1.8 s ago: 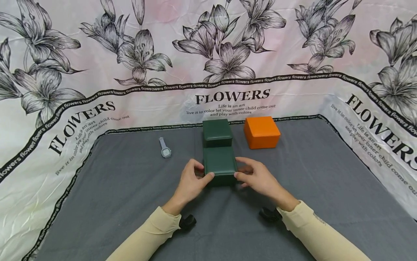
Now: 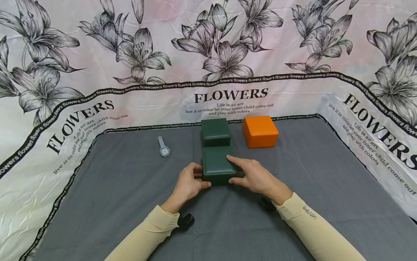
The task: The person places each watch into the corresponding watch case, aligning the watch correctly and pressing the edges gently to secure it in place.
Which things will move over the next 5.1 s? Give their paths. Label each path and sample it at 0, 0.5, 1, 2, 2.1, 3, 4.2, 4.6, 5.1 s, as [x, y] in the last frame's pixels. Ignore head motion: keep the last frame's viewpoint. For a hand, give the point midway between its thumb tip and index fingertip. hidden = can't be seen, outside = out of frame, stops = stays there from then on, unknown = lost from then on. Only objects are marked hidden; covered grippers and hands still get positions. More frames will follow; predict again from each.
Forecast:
right hand: [231, 168] [230, 169] [231, 168] [229, 158] [230, 157] [230, 147] [231, 135] [230, 131] [230, 129]

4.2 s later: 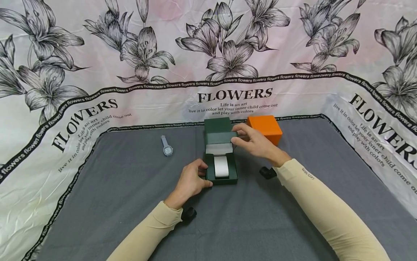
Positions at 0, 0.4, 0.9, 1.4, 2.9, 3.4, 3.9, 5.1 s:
left hand: [213, 176] [213, 175] [214, 176] [214, 175] [208, 168] [200, 164] [190, 160] [171, 152]
right hand: [235, 135] [234, 131] [234, 129] [235, 129] [242, 144] [232, 156] [227, 161] [225, 166]

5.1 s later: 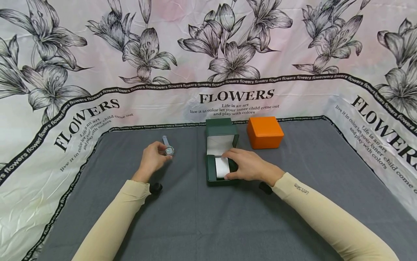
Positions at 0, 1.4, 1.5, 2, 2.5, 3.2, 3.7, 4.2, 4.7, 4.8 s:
light blue wristwatch: [169, 149] [170, 148] [170, 148] [171, 149] [177, 149] [190, 162] [201, 170] [207, 172] [210, 174] [211, 175]
left hand: [172, 152] [172, 150] [172, 150] [173, 150] [180, 153] [192, 167] [201, 174] [207, 175] [210, 178] [211, 179]

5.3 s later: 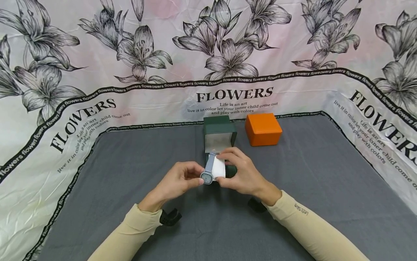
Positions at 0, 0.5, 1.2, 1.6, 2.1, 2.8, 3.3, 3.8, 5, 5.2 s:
light blue wristwatch: [207, 174] [209, 167] [207, 169] [209, 167] [214, 166] [210, 167] [214, 157] [210, 162] [210, 174] [210, 177]
white watch cushion: [218, 168] [220, 164] [219, 169] [220, 165] [223, 160] [221, 160] [226, 154] [221, 158] [212, 166] [212, 168]
left hand: [209, 178] [211, 170] [212, 170] [212, 168] [215, 170] [211, 173] [210, 168] stops
right hand: [221, 168] [222, 163] [221, 166] [223, 164] [226, 159] [225, 159] [230, 157] [227, 160] [220, 165] [219, 167]

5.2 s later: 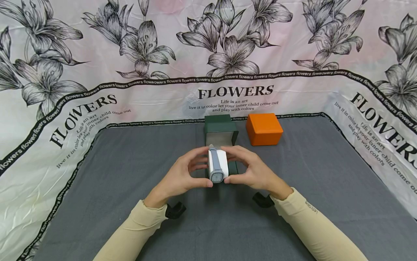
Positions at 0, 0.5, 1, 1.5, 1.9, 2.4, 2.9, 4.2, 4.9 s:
light blue wristwatch: [216, 173] [216, 175] [215, 176] [217, 174] [219, 175] [221, 172] stops
left hand: [214, 164] [216, 168] [216, 170] [215, 168] [217, 170] [220, 166] [222, 161] stops

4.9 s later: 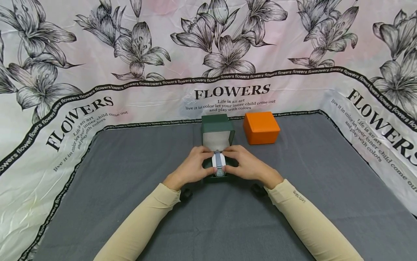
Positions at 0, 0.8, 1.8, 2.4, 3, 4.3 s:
left hand: [219, 161] [216, 161] [209, 169] stops
right hand: [225, 161] [227, 158] [236, 127] [231, 125] [232, 132] [232, 164]

